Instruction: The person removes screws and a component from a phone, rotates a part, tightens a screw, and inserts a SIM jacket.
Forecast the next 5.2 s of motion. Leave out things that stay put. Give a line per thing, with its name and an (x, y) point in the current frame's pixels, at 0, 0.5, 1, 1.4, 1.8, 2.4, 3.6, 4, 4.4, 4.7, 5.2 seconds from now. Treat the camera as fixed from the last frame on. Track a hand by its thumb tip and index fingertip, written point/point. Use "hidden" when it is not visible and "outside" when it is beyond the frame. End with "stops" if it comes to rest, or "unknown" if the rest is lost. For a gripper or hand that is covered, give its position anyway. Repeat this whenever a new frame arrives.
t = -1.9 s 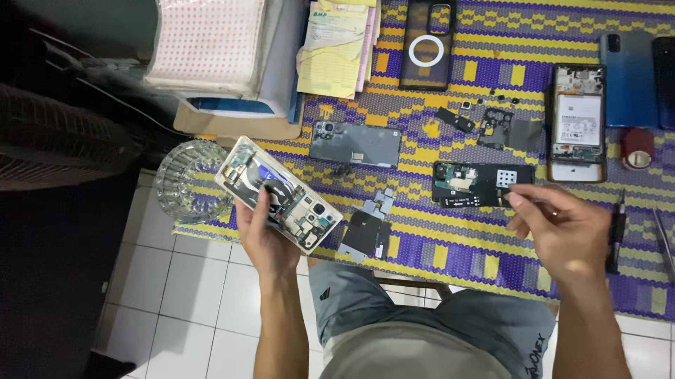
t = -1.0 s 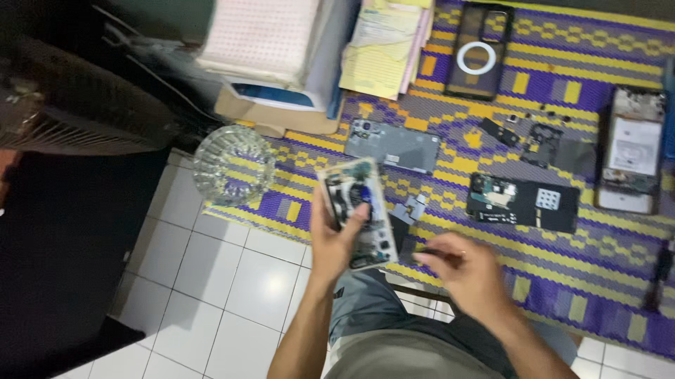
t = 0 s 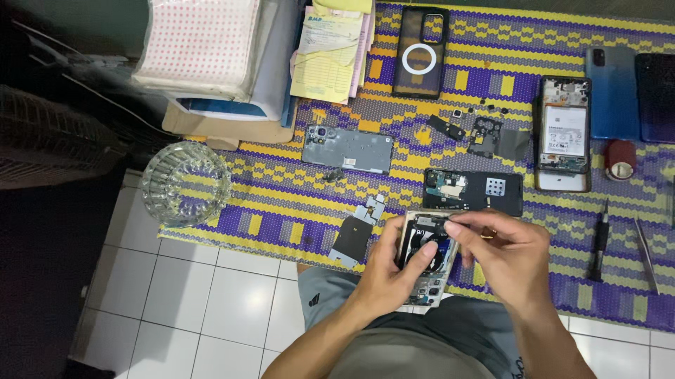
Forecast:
opened white-framed phone: (425, 259) (426, 264) (425, 266) (425, 265) (425, 265) (428, 270) (442, 276) (397, 245) (409, 256) (420, 273) (424, 277)
black precision screwdriver: (599, 242) (599, 242) (599, 242) (599, 242) (599, 242) (599, 242) (599, 242) (611, 235) (641, 249) (556, 273) (537, 271)
small black phone component: (435, 220) (434, 225) (434, 227) (435, 227) (435, 228) (441, 226) (450, 235) (385, 199) (400, 214) (410, 232) (417, 239)
left hand: (431, 246)/(421, 227) (412, 225)/(414, 239) (409, 224)/(414, 241) (413, 223)/(417, 244) (415, 222)/(414, 248) (442, 232)/(435, 232) (438, 232)/(445, 236) (370, 204)/(398, 201) (393, 217)/(401, 203) (418, 238)/(412, 231) (429, 249)/(419, 236)
right hand: (449, 223)/(451, 221) (449, 228)/(462, 218) (461, 235)/(461, 216) (457, 232)/(458, 215) (458, 236)/(455, 215) (460, 242)/(455, 221) (487, 229)/(477, 223) (597, 234)/(615, 244) (640, 254)/(640, 247) (547, 274)/(551, 262) (527, 277)/(528, 264)

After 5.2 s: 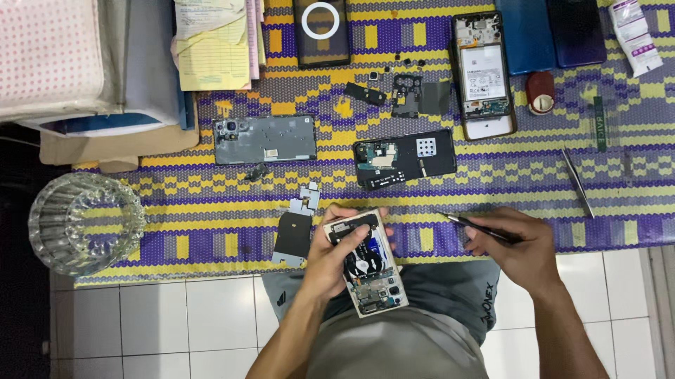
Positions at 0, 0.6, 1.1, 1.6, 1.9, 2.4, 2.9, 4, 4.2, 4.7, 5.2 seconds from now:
opened white-framed phone: (366, 262) (373, 267) (373, 275) (372, 274) (372, 271) (370, 271) (371, 269) (367, 251) (367, 252) (370, 258) (376, 264)
black precision screwdriver: (478, 226) (477, 246) (450, 242) (448, 240) (447, 238) (445, 236) (429, 233) (414, 193) (413, 192) (413, 206) (420, 209)
small black phone component: (352, 224) (361, 227) (363, 234) (362, 234) (361, 231) (360, 231) (363, 228) (359, 207) (358, 208) (362, 215) (366, 219)
left hand: (366, 232)/(355, 219) (382, 256)/(386, 199) (383, 266)/(393, 204) (385, 264)/(392, 204) (385, 263)/(391, 201) (384, 263)/(390, 200) (393, 259)/(390, 196) (373, 238)/(387, 168) (373, 235)/(386, 172) (381, 241)/(390, 179) (385, 247)/(395, 181)
right hand: (470, 234)/(469, 221) (464, 250)/(465, 235) (441, 248)/(441, 235) (439, 244)/(438, 231) (437, 240)/(437, 234) (435, 241)/(435, 231) (432, 243)/(419, 236) (428, 215)/(434, 209) (447, 211)/(423, 203) (453, 221)/(416, 201) (458, 229)/(434, 214)

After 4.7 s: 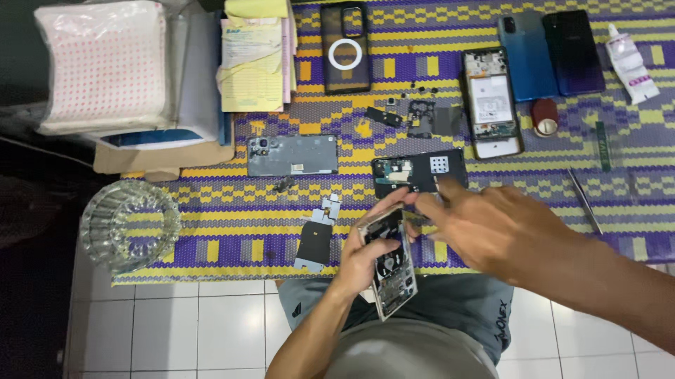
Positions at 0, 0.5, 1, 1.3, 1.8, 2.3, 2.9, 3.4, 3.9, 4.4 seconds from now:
opened white-framed phone: (388, 261) (394, 267) (385, 266) (366, 265) (373, 257) (377, 260) (395, 268) (400, 266) stops
black precision screwdriver: (427, 216) (434, 219) (431, 207) (485, 248) (473, 252) (473, 249) (438, 257) (441, 252) (447, 254) (448, 252)
small black phone component: (381, 222) (385, 226) (368, 222) (341, 224) (349, 219) (356, 221) (384, 227) (392, 226) stops
left hand: (398, 245)/(406, 190) (402, 251)/(410, 192) (382, 234)/(388, 192) (348, 227)/(352, 200) (357, 224)/(357, 195) (369, 229)/(368, 206) (405, 245)/(402, 208) (409, 238)/(411, 210) stops
right hand: (464, 230)/(429, 211) (469, 236)/(446, 223) (453, 223)/(431, 201) (473, 249)/(475, 235) (464, 253)/(466, 240) (464, 251)/(466, 238) (435, 256)/(432, 245) (437, 250)/(435, 239) (439, 253)/(439, 242) (440, 253)/(440, 242)

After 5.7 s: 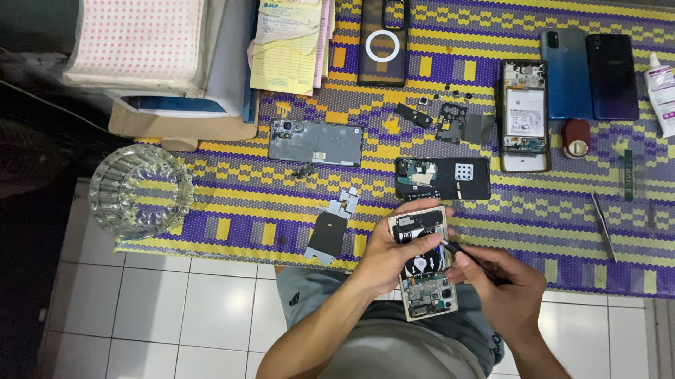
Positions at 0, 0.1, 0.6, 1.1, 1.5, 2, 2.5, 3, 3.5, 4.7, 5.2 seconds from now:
opened white-framed phone: (423, 264) (423, 264) (421, 262) (428, 268) (427, 266) (425, 264) (422, 266) (416, 263) (414, 261) (378, 253) (379, 253)
black precision screwdriver: (467, 259) (467, 259) (472, 261) (471, 262) (469, 260) (463, 246) (455, 238) (451, 234) (448, 231) (508, 226) (436, 294)
small black phone component: (418, 220) (418, 220) (416, 219) (426, 226) (425, 228) (422, 225) (420, 224) (415, 222) (413, 218) (359, 209) (374, 205)
left hand: (440, 239)/(438, 204) (439, 239)/(438, 204) (440, 239)/(437, 204) (447, 243)/(450, 207) (443, 234)/(447, 210) (438, 229)/(446, 205) (439, 235)/(441, 201) (432, 231)/(439, 201) (430, 226)/(437, 199) (375, 219)/(367, 186) (373, 222)/(388, 205)
right hand: (461, 260)/(462, 249) (460, 260)/(462, 248) (462, 260)/(464, 249) (473, 268)/(465, 256) (468, 268)/(479, 282) (465, 261)/(468, 258) (458, 259)/(472, 248) (493, 245)/(478, 251) (483, 249)/(454, 233) (484, 235)/(483, 226) (408, 292)/(404, 300)

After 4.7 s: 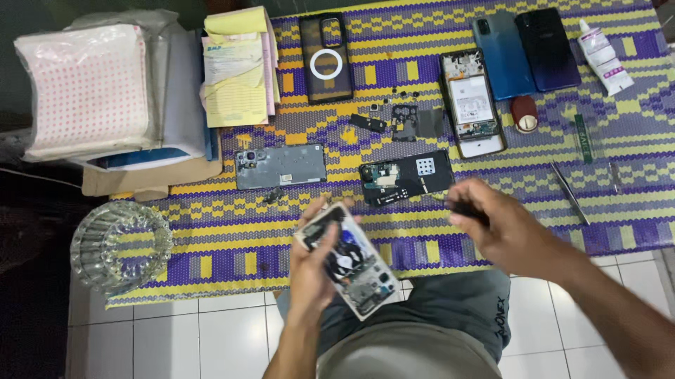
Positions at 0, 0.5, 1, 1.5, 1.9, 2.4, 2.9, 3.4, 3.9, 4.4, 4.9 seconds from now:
opened white-framed phone: (347, 261) (354, 260) (322, 252) (332, 253) (338, 256) (400, 266) (404, 263) (401, 263) (399, 264) (399, 266) (395, 259)
black precision screwdriver: (466, 211) (418, 289) (453, 246) (446, 251) (448, 252) (439, 260) (442, 258) (442, 256) (440, 256) (434, 243) (421, 234)
small black phone component: (322, 222) (339, 215) (303, 209) (314, 211) (322, 215) (396, 218) (402, 217) (400, 216) (399, 218) (403, 221) (399, 215)
left hand: (337, 229)/(328, 198) (339, 232)/(353, 212) (310, 227)/(305, 196) (324, 234)/(310, 201) (338, 241)/(323, 202) (402, 238)/(398, 208) (403, 232)/(403, 206) (401, 230)/(401, 204) (401, 231)/(401, 205) (407, 236)/(410, 205) (410, 228)/(409, 203)
right hand: (446, 224)/(445, 216) (391, 292)/(389, 301) (449, 250)/(447, 230) (437, 255)/(435, 240) (440, 256)/(439, 240) (424, 262)/(425, 241) (426, 257)/(425, 240) (427, 256)/(426, 241) (430, 258)/(425, 243) (441, 254)/(420, 242) (454, 251)/(439, 239)

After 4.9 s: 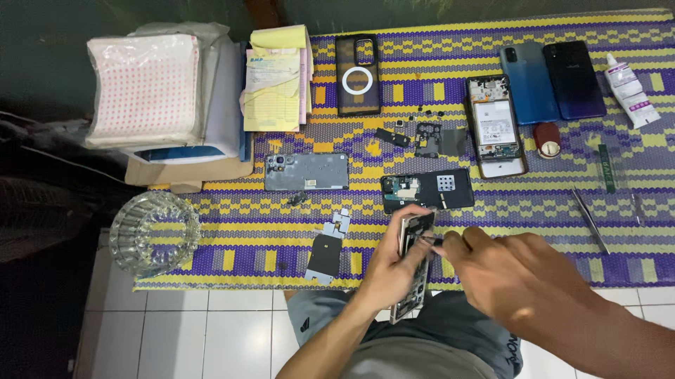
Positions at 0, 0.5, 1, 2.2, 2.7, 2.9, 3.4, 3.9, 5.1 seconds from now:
opened white-framed phone: (412, 266) (414, 266) (410, 265) (410, 275) (406, 274) (408, 270) (349, 264) (359, 268) (394, 274)
black precision screwdriver: (439, 244) (439, 243) (437, 239) (440, 247) (444, 251) (449, 247) (495, 241) (476, 263) (458, 271)
small black phone component: (419, 224) (418, 221) (416, 219) hidden hidden hidden (335, 219) (346, 221) (390, 235)
left hand: (428, 238)/(429, 214) (418, 228)/(426, 216) (416, 226)/(425, 206) (417, 232)/(425, 223) (417, 234)/(424, 226) (415, 231)/(421, 219) (334, 222)/(335, 212) (346, 225)/(347, 216) (414, 262)/(410, 212)
right hand: (470, 263)/(456, 251) (477, 254)/(457, 243) (469, 253)/(450, 245) (464, 259)/(442, 243) (441, 254)/(438, 249) (441, 251)/(427, 239) (484, 247)/(481, 232) (465, 267)/(466, 252) (445, 275)/(446, 260)

